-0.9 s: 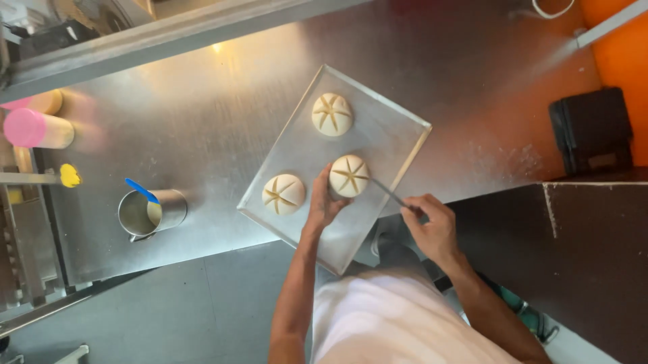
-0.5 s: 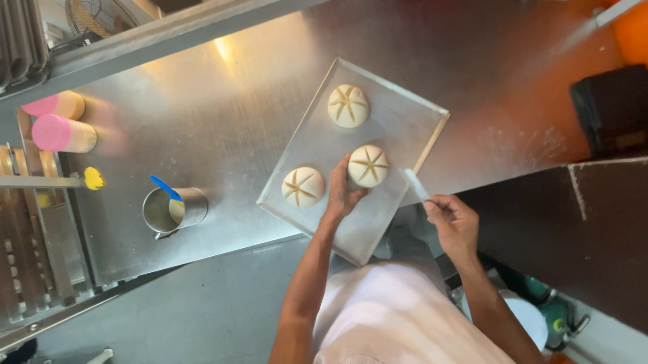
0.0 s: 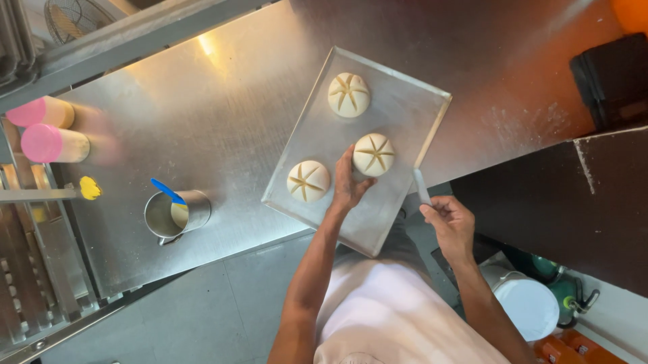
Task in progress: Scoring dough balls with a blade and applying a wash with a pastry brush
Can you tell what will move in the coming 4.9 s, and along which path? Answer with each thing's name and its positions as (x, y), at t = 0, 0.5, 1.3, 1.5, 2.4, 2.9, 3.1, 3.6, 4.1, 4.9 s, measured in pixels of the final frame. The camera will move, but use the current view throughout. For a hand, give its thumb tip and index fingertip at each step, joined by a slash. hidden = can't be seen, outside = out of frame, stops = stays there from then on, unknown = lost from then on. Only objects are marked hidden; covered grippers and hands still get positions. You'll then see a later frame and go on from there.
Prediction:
thin metal scoring blade: (422, 188) (413, 188) (410, 182) (411, 180) (410, 178) (405, 178) (394, 177) (383, 167) (393, 188) hidden
left hand: (376, 182)/(352, 147) (377, 183)/(350, 147) (377, 181)/(350, 145) (377, 182)/(350, 146) (376, 180)/(349, 145) (376, 181)/(349, 146) (376, 180)/(350, 147) (376, 176)/(352, 146) (375, 177)/(351, 146) (333, 252)/(327, 249)
right hand: (423, 208)/(427, 204) (416, 208)/(421, 205) (415, 201)/(419, 198) (416, 199)/(420, 196) (416, 198)/(419, 195) (409, 196)/(412, 193) (401, 194)/(402, 189) (388, 179)/(389, 174) (401, 201)/(401, 195) unknown

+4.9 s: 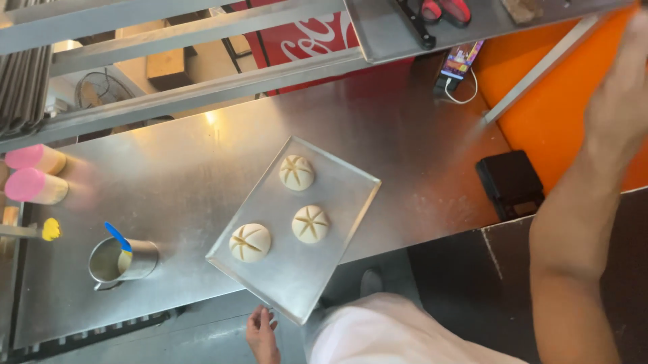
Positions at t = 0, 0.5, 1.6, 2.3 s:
rectangular metal baking tray: (295, 227) (302, 225) (308, 229) (308, 229)
blue-handled pastry brush: (122, 241) (122, 241) (122, 241) (108, 251)
left hand: (264, 311)/(261, 308) (297, 306)/(284, 301) (126, 310)/(109, 312) (98, 278)/(100, 293)

